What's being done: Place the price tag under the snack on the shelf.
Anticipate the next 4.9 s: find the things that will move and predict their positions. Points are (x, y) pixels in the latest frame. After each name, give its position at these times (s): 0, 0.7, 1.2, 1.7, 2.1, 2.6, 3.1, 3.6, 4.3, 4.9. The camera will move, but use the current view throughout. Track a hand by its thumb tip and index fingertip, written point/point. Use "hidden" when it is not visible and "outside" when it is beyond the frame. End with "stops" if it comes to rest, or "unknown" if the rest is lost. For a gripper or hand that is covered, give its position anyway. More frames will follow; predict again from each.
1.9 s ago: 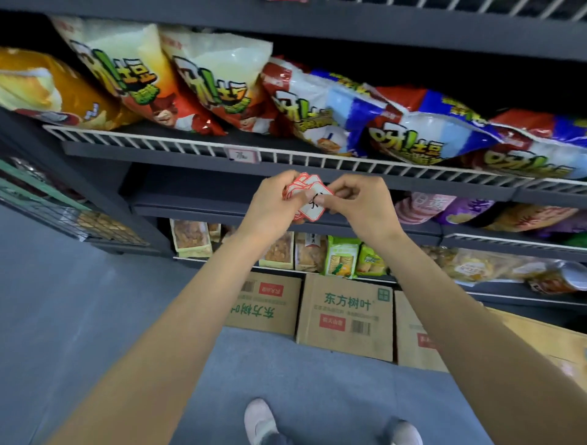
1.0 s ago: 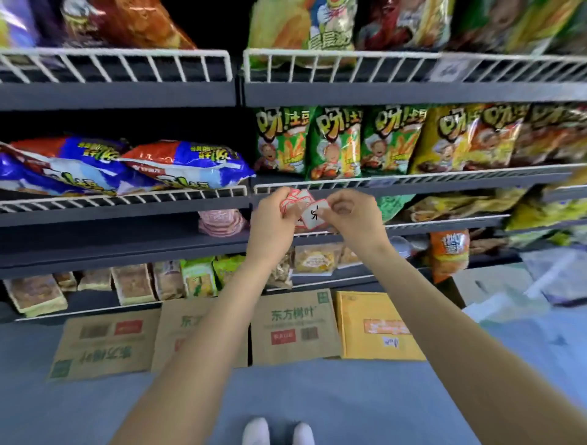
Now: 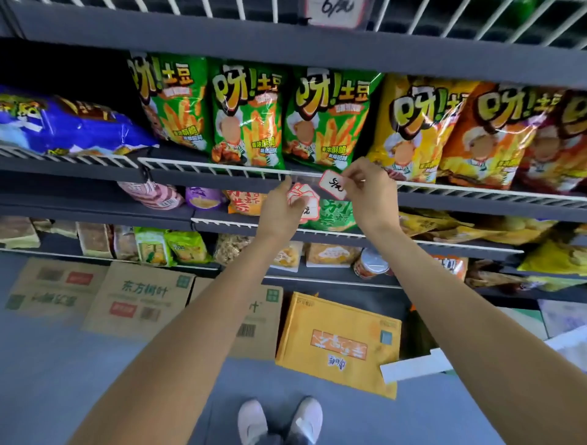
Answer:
stack of red-bordered price tags: (304, 198) (285, 215) (285, 212) (285, 211) (287, 211) (285, 200) (304, 197) outside outside outside
price tag marked 5: (335, 184) (307, 179) (301, 179) (302, 181) (302, 180) (302, 180) hidden hidden hidden hidden
price tag marked 6: hidden hidden hidden hidden hidden hidden (309, 215) outside outside outside
left hand: (303, 195)/(286, 173) (283, 213)/(286, 181) (282, 208)/(287, 176) (284, 207)/(286, 176) (290, 207)/(289, 174) (288, 197)/(284, 174) (316, 195)/(315, 188) outside outside outside
right hand: (345, 175)/(343, 177) (324, 168)/(317, 168) (321, 179)/(314, 177) (336, 210)/(325, 198) (340, 222)/(323, 192) (339, 211)/(315, 176) (314, 217)/(324, 219) outside outside outside

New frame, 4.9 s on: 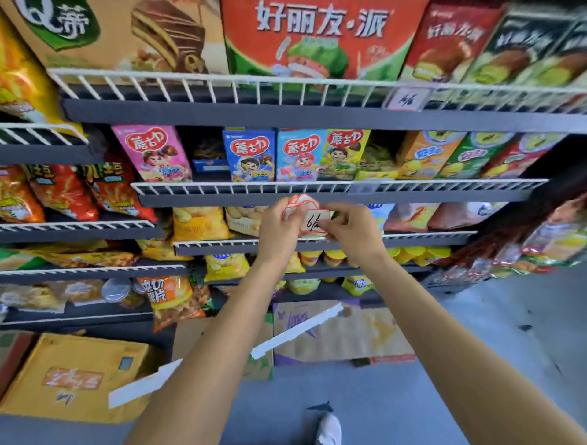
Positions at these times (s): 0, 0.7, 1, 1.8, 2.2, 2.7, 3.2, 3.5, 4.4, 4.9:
stack of red-bordered price tags: (302, 207) (364, 204) (367, 206) (357, 220) (350, 220) (349, 218) (350, 216) (351, 216) (282, 179) hidden
price tag marked 6: (316, 221) (388, 183) (381, 181) (374, 185) (365, 188) (364, 190) (363, 191) (361, 191) hidden hidden
price tag marked 20: hidden (368, 210) (371, 210) (360, 225) hidden hidden hidden hidden (291, 187) hidden
left hand: (309, 201)/(310, 207) (368, 198)/(346, 182) (371, 198)/(346, 184) (351, 219)/(352, 194) (344, 218)/(350, 193) (346, 213)/(351, 190) (348, 212)/(352, 190) (349, 212)/(354, 188) (283, 170)/(280, 168) unknown
right hand: (321, 217)/(319, 206) (400, 179)/(393, 177) (398, 178)/(390, 182) (392, 175)/(384, 179) (378, 180)/(372, 180) (386, 198)/(380, 197) (395, 218)/(379, 201) (393, 205)/(378, 193) (313, 167)/(308, 181) unknown

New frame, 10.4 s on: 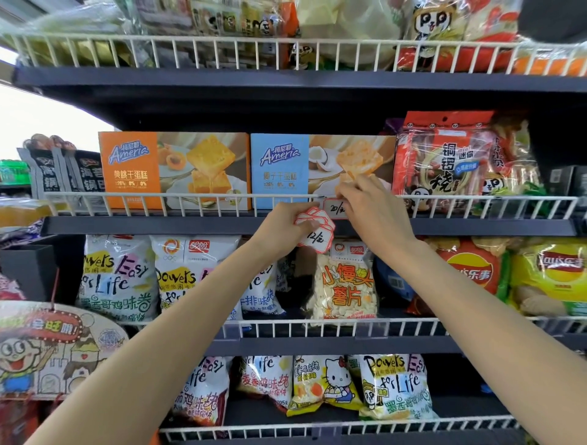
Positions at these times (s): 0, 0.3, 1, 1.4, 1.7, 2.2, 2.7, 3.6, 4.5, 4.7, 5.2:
stack of red-bordered price tags: (316, 228) (312, 212) (536, 217) (516, 225) (515, 227) (514, 233) (503, 235) (501, 235) (540, 220) outside outside
price tag marked 12: (316, 238) (315, 222) (539, 234) (565, 220) (546, 202) (533, 187) (510, 203) (504, 209) stops
price tag marked 20: hidden hidden hidden (522, 234) (519, 237) (517, 242) (508, 245) (505, 245) (546, 232) outside outside
left hand: (318, 221)/(318, 203) (310, 206)/(317, 198) (539, 210)/(531, 201) (525, 216)/(496, 201) (527, 218)/(494, 201) (514, 228)/(514, 210) (507, 229)/(504, 210) (508, 229)/(501, 208) (544, 212)/(544, 207) outside outside
right hand: (353, 202)/(344, 195) (347, 202)/(340, 191) (549, 222)/(557, 233) (583, 209)/(582, 213) (572, 195)/(564, 195) (557, 178)/(548, 179) (534, 188)/(518, 187) (530, 199)/(524, 196) (556, 210)/(546, 209) outside outside

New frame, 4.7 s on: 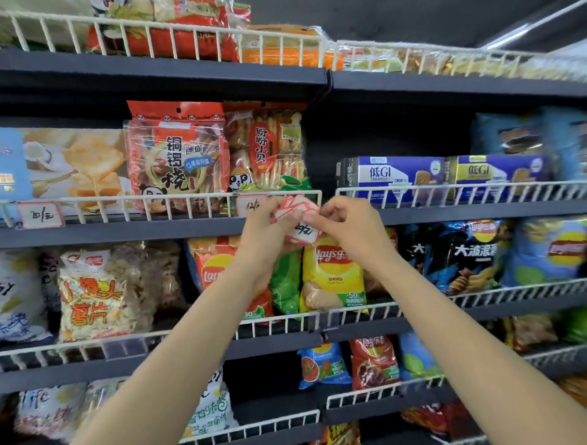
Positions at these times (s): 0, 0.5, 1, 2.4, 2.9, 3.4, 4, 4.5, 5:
stack of red-bordered price tags: (297, 216) (467, 203) (441, 203) (427, 227) (426, 227) (426, 225) (433, 228) (509, 201) outside
price tag marked 20: (305, 230) (466, 216) (465, 191) (435, 195) (437, 197) (429, 197) stops
price tag marked 15: hidden hidden (434, 211) (420, 234) (420, 234) (420, 232) (427, 234) (502, 215) outside
left hand: (300, 210)/(306, 203) (464, 197)/(475, 190) (445, 193)/(425, 184) (430, 217)/(421, 188) (431, 216)/(421, 187) (431, 215)/(421, 187) (438, 216)/(423, 184) (513, 196)/(519, 191) outside
right hand: (301, 213)/(315, 221) (474, 204)/(479, 217) (485, 183)/(478, 189) (449, 186)/(450, 177) (457, 179)/(450, 179) (448, 194)/(444, 180) (452, 210)/(443, 182) (514, 203)/(512, 206) outside

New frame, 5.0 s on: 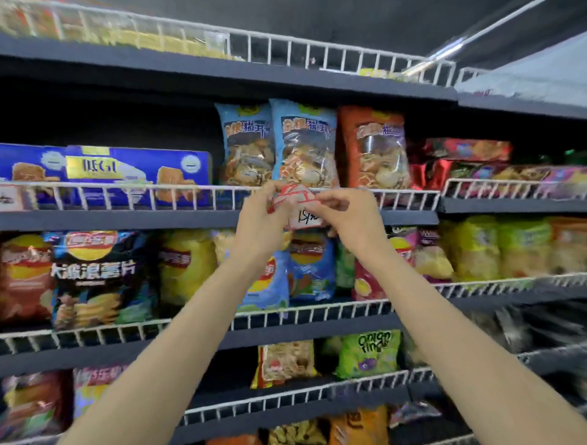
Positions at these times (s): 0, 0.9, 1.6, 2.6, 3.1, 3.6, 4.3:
stack of red-bordered price tags: (297, 203) (353, 224) (346, 231) (346, 226) (407, 205) (567, 203) (579, 203)
price tag marked 15: (307, 217) (372, 185) (354, 195) (352, 202) (347, 201) stops
price tag marked 12: hidden (355, 228) (348, 236) (348, 233) (412, 213) (568, 212) outside
left hand: (290, 195)/(299, 190) (356, 214)/(340, 188) (347, 223)/(341, 190) (351, 215)/(346, 188) (416, 195)/(411, 190) (573, 200)/(563, 197) outside/(569, 186)
right hand: (304, 203)/(305, 202) (387, 177)/(382, 179) (369, 184)/(365, 179) (367, 190)/(363, 188) (416, 198)/(410, 197) (572, 207)/(567, 210) outside

